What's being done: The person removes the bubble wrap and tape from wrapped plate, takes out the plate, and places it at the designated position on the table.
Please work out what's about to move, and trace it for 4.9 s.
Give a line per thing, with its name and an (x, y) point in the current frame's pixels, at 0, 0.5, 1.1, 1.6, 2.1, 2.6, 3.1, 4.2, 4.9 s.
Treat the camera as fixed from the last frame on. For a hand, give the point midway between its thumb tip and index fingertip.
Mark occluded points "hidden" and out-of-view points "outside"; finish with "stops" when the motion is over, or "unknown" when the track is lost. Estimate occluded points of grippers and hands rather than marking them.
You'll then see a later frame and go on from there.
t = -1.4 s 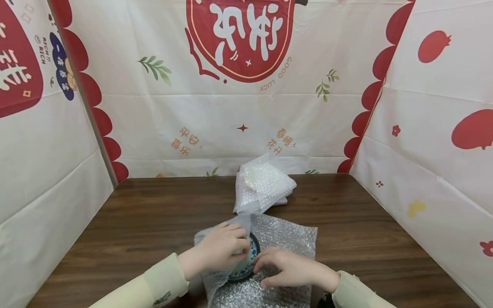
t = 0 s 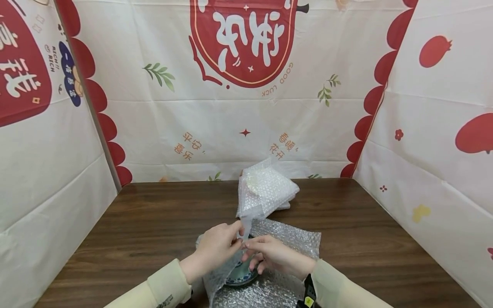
clear bubble wrap sheet: (260, 269) (260, 269) (254, 262) (254, 259) (254, 259) (254, 260) (254, 260) (242, 260) (239, 258)
left hand: (250, 238) (252, 241) (228, 212) (219, 202) (218, 206) (226, 212) (240, 222) (194, 256) (188, 267)
right hand: (249, 247) (250, 243) (276, 246) (280, 257) (280, 259) (280, 257) (281, 257) (282, 257) (275, 255)

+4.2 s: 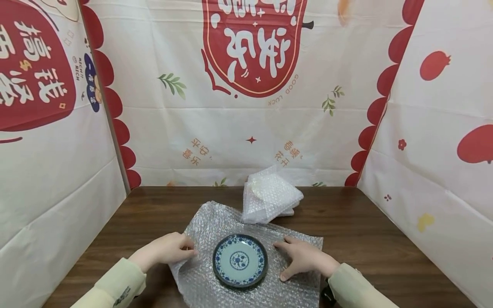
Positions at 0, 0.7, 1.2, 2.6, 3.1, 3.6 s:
left hand: (201, 256) (195, 266) stops
right hand: (285, 260) (278, 257) (270, 251) stops

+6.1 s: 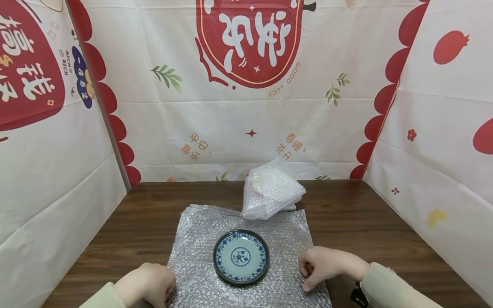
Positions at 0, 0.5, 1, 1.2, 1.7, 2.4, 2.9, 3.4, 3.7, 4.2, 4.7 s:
right hand: (314, 280) (316, 296) (315, 296) (314, 298) (313, 300) (304, 274) (275, 245) (269, 245) stops

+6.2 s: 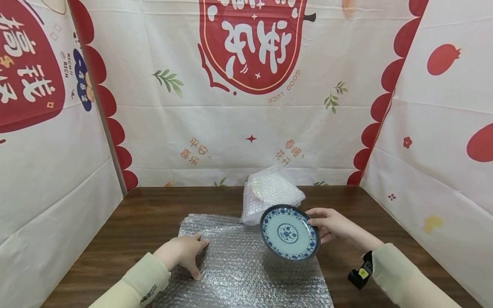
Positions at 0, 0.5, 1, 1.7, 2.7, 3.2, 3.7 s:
blue-and-white patterned plate: (290, 234) (307, 202) (318, 180) (340, 165) (349, 175) (349, 180) (347, 186)
right hand: (313, 219) (334, 198) (348, 182) (368, 168) (379, 181) (378, 186) (375, 193)

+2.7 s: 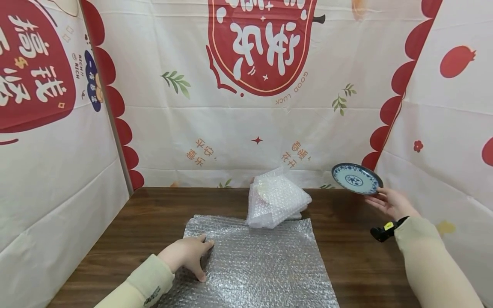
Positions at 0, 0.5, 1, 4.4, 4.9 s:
blue-and-white patterned plate: (357, 180) (357, 184) (354, 191) (352, 214) (352, 214)
right hand: (388, 186) (387, 191) (384, 198) (382, 223) unknown

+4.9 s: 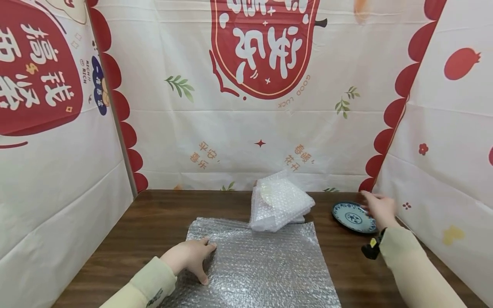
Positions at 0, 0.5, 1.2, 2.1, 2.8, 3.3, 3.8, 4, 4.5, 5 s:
left hand: (220, 264) (219, 264) (220, 264) (220, 262) (250, 195) (265, 185) (267, 186) (266, 184) (263, 176) (254, 181)

